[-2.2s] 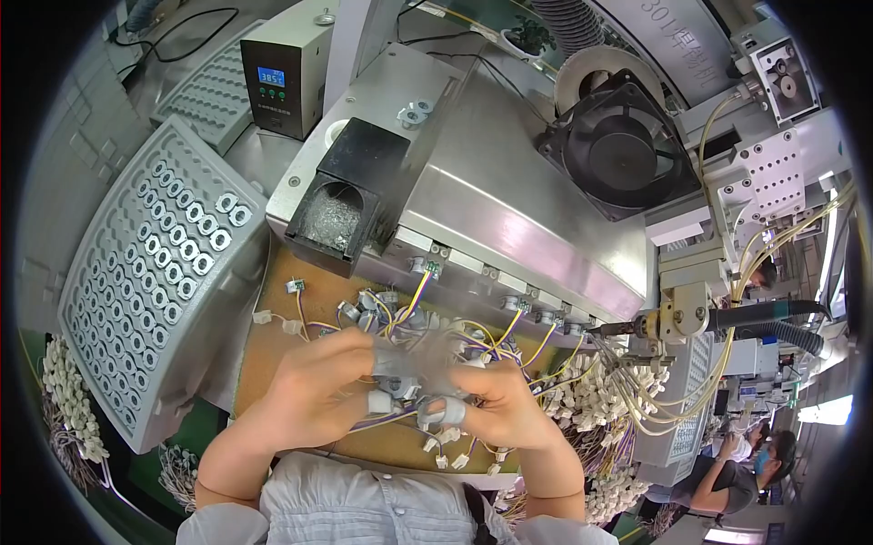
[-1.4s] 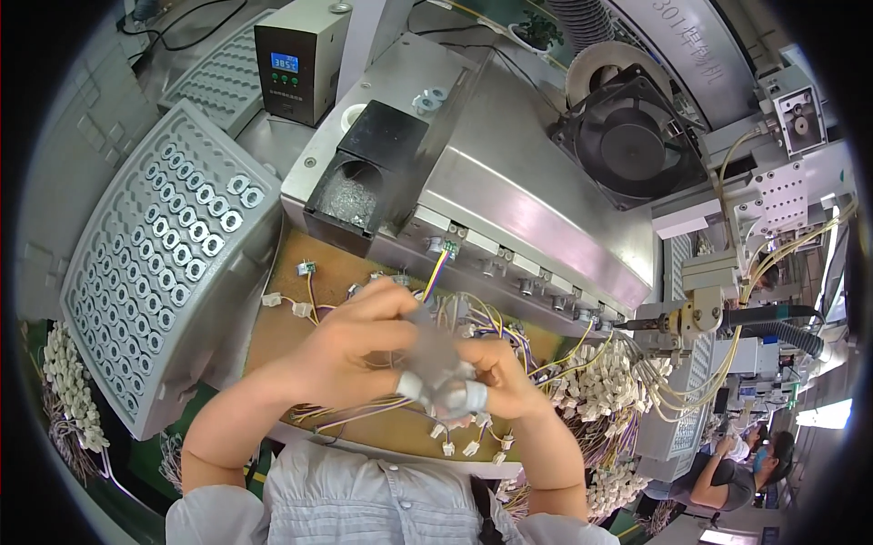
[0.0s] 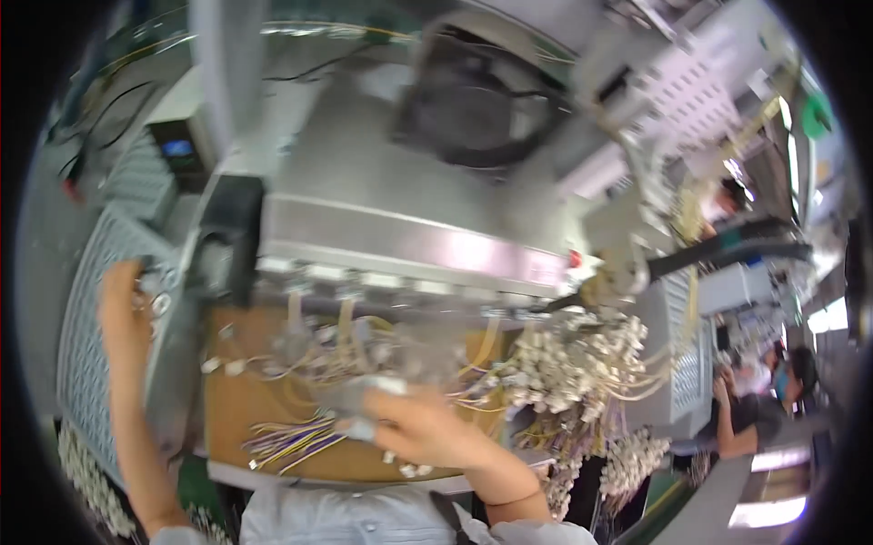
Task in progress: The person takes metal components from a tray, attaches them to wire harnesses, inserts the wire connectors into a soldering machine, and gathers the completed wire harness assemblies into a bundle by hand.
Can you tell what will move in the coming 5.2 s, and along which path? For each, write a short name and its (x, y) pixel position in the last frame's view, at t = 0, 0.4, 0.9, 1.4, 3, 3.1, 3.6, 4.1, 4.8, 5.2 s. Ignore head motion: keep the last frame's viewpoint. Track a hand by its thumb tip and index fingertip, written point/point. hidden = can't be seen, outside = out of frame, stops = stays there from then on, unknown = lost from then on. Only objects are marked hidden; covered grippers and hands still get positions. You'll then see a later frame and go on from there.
small round metal motor: hidden (127, 264) (349, 403) (359, 423) (421, 308) (419, 309) (404, 300) stops
small round metal motor: hidden hidden hidden hidden hidden hidden hidden (148, 298) (366, 443) (403, 452)
yellow and purple wire harness: (368, 409) (413, 389) (401, 400) (383, 419) (395, 349) (388, 350) stops
yellow and purple wire harness: hidden hidden hidden hidden hidden hidden (338, 407) (402, 415) (393, 437) (350, 435)
left hand: (138, 293)/(137, 267) (128, 280)/(113, 250) (335, 413)/(330, 374) (321, 417)/(340, 402) (270, 443)/(269, 433) (271, 441)/(271, 430) (223, 381)/(216, 360) (163, 325)/(153, 292) (319, 446)/(331, 432) (340, 444)/(353, 421)
right hand: (355, 428)/(341, 407) (368, 410)/(371, 396) (369, 420)/(371, 408) (377, 415)/(374, 414) (415, 314)/(387, 320) (417, 307)/(389, 315) (324, 433)/(317, 407) (376, 425)/(376, 420) (367, 456)/(368, 450) (383, 445)/(362, 422)

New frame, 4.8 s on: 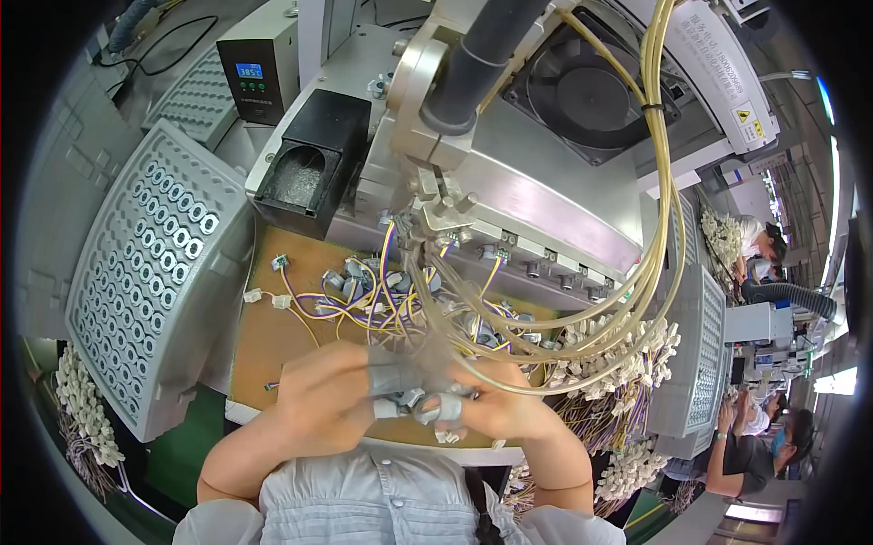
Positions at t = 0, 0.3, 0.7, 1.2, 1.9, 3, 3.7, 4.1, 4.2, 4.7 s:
small round metal motor: (411, 399) (444, 414) (536, 288) (523, 260) stops
small round metal motor: hidden hidden hidden (103, 241) (303, 363) (447, 413) (571, 301) (573, 283) hidden hidden
small round metal motor: hidden hidden hidden hidden hidden hidden hidden (136, 217) (141, 222) (241, 360)
yellow and purple wire harness: (443, 395) (395, 389) (518, 328) (514, 292) stops
yellow and purple wire harness: hidden hidden hidden (382, 395) (386, 396) (475, 405) (547, 339) hidden hidden hidden
yellow and purple wire harness: hidden hidden hidden hidden hidden hidden hidden (363, 411) (354, 417) (413, 370)
left hand: (373, 394)/(395, 380) (397, 394)/(421, 370) (249, 356)/(205, 291) (97, 245)/(96, 236) (302, 368)/(300, 337) (394, 406)/(416, 405) (150, 256)/(135, 213) (129, 229)/(130, 214) (131, 231)/(129, 214) (245, 366)/(255, 334)
right hand: (426, 409)/(425, 404) (440, 401)/(421, 374) (546, 285)/(521, 283) (399, 410)/(384, 390) (425, 388)/(419, 379) (454, 423)/(446, 418) (585, 298)/(555, 293) (504, 393)/(484, 375) (389, 435)/(371, 414) (417, 397)/(398, 372)

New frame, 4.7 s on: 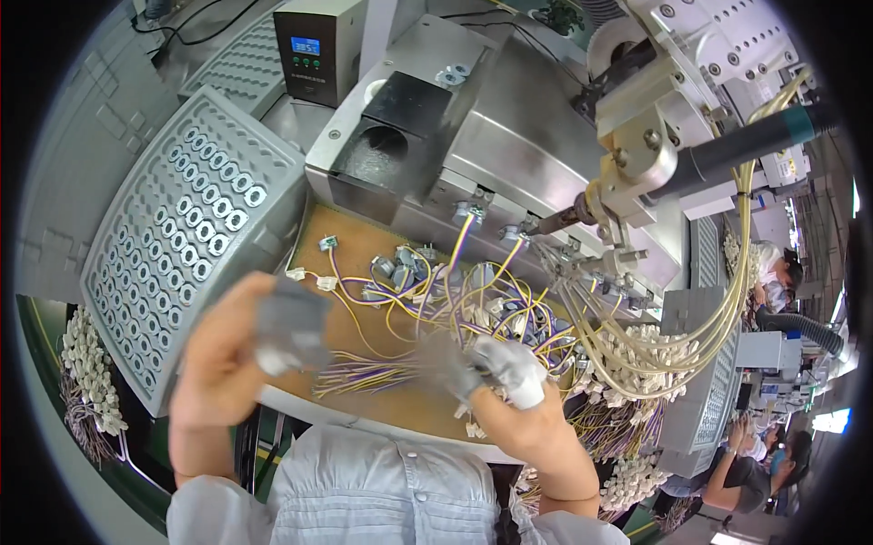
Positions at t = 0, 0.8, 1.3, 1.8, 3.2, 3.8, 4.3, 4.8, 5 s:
small round metal motor: (293, 341) (470, 399) (498, 397) (622, 316) hidden hidden hidden hidden hidden
small round metal motor: hidden hidden hidden hidden (168, 176) (185, 198) (386, 373) (391, 372) (394, 372)
yellow and purple wire harness: (471, 362) (508, 395) (470, 371) (600, 345) hidden hidden hidden hidden hidden
yellow and purple wire harness: hidden hidden hidden hidden (370, 318) (425, 310) (445, 363) (442, 366) (350, 370)
left hand: (296, 347)/(313, 314) (436, 388)/(464, 371) (406, 352)/(425, 331) (296, 335)/(306, 327) (161, 187)/(163, 180) (187, 214)/(178, 179) (388, 382)/(397, 357) (375, 380)/(387, 355) (382, 366)/(389, 339)
right hand: (466, 390)/(452, 363) (483, 408)/(483, 399) (506, 391)/(499, 372) (636, 317)/(617, 307) (372, 347)/(365, 319) (455, 324)/(429, 288) (414, 378)/(420, 365) (415, 387)/(419, 379) (424, 375)/(420, 371)

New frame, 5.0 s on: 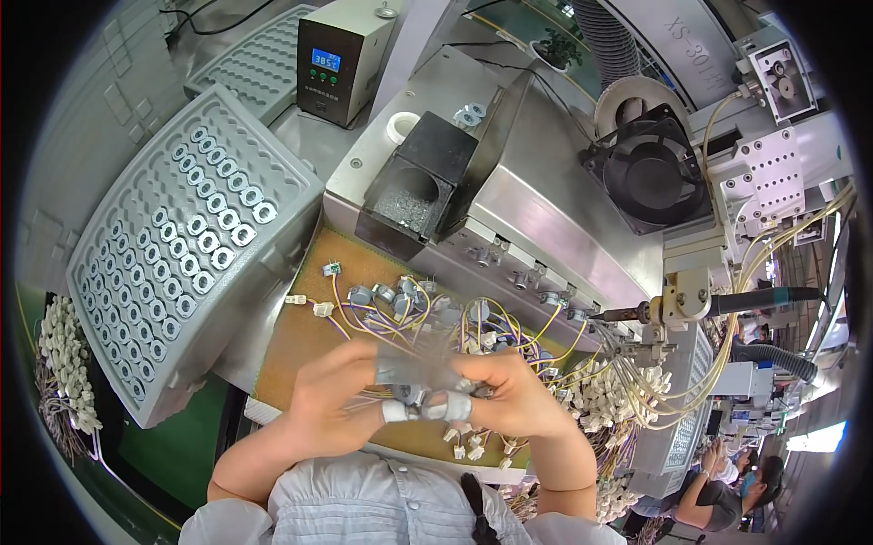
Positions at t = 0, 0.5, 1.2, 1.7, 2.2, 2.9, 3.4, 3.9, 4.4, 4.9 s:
small round metal motor: (415, 402) (441, 395) (475, 263) (490, 256) stops
small round metal motor: hidden hidden hidden hidden (162, 157) (204, 113) (441, 390) (481, 398) (519, 291) (526, 279)
yellow and purple wire harness: (368, 399) (373, 413) (456, 300) (463, 295) stops
yellow and purple wire harness: hidden hidden hidden (406, 369) (494, 357) (475, 369) (471, 401) (448, 414) (497, 327) (505, 310)
left hand: (394, 394)/(406, 370) (409, 377)/(421, 358) (359, 389)/(365, 370) (301, 363)/(316, 346) (150, 168)/(157, 148) (200, 129)/(201, 91) (411, 399)/(428, 371) (431, 390)/(449, 368) (402, 383)/(383, 334) (370, 434)/(376, 416)
right hand: (436, 404)/(431, 399) (428, 393)/(416, 384) (490, 264)/(451, 266) (411, 397)/(411, 358) (492, 368)/(486, 350) (474, 369)/(463, 370) (447, 412)/(450, 402) (468, 386)/(457, 386) (527, 291)/(493, 291) (435, 444)/(420, 429)

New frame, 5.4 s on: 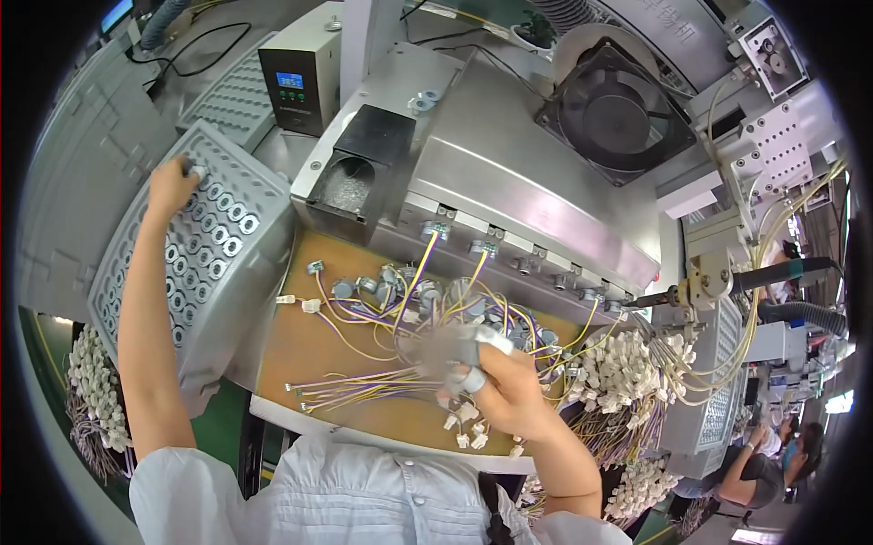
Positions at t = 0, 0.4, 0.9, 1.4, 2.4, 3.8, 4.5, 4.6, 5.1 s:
small round metal motor: (192, 168) (386, 350) (449, 368) (497, 376) (547, 302) (526, 267) stops
small round metal motor: hidden hidden hidden hidden hidden (214, 182) (421, 397) (424, 404) (472, 391)
yellow and purple wire harness: (450, 354) (439, 365) (484, 373) (439, 364) (527, 335) (511, 298) stops
yellow and purple wire harness: hidden hidden hidden hidden hidden (461, 375) (462, 400) (464, 403) (434, 385)
left hand: (190, 175)/(187, 154) (372, 363)/(403, 331) (406, 377)/(431, 353) (427, 375)/(453, 357) (263, 390)/(270, 375) (213, 200)/(209, 171) (395, 393)/(415, 370) (396, 394)/(417, 377) (399, 378)/(408, 357)
right hand: (463, 374)/(444, 355) (426, 374)/(432, 367) (455, 387)/(457, 378) (467, 386)/(458, 380) (524, 317)/(497, 315) (467, 380)/(458, 368) (436, 409)/(441, 397) (439, 410)/(441, 402) (469, 384)/(460, 356)

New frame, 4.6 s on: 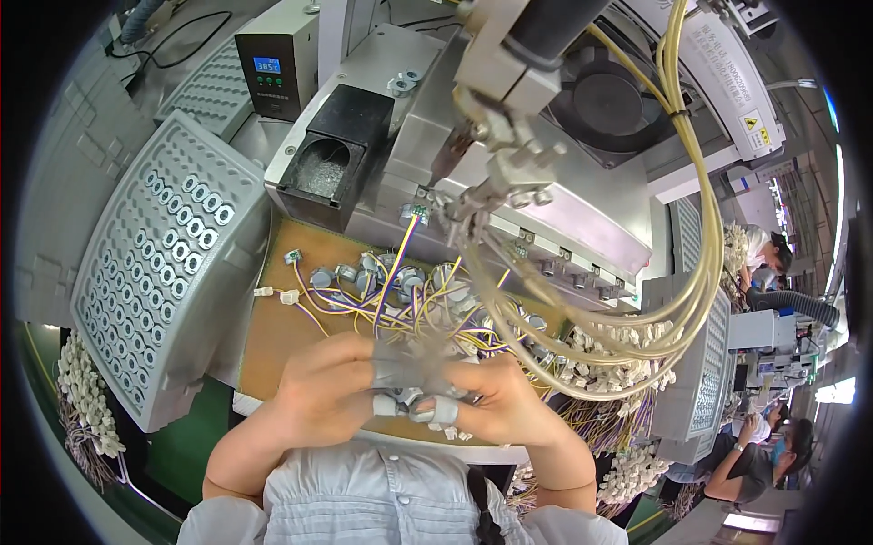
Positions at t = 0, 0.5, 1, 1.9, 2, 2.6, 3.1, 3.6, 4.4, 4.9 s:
small round metal motor: (408, 399) (458, 383) (546, 291) (551, 267) stops
small round metal motor: hidden hidden hidden (172, 180) (180, 177) (412, 392) (428, 396) (436, 398) (427, 393) (435, 391)
yellow and purple wire harness: (450, 396) (419, 378) (519, 335) (539, 299) stops
yellow and purple wire harness: hidden hidden hidden (488, 371) (490, 376) (461, 401) (473, 395) (479, 396) (470, 395) (477, 398)
left hand: (379, 388)/(400, 370) (383, 370)/(391, 348) (358, 386)/(359, 366) (165, 191)/(168, 167) (175, 186)/(174, 162) (394, 397)/(407, 362) (408, 397)/(421, 368) (402, 387)/(423, 369) (426, 403)/(426, 371) (417, 394)/(425, 363)
right hand: (425, 404)/(427, 395) (455, 375)/(445, 345) (558, 294)/(532, 289) (490, 383)/(483, 377) (497, 379)/(488, 369) (429, 413)/(425, 395) (449, 412)/(452, 397) (454, 401)/(461, 396) (452, 402)/(453, 390) (449, 411)/(452, 398)

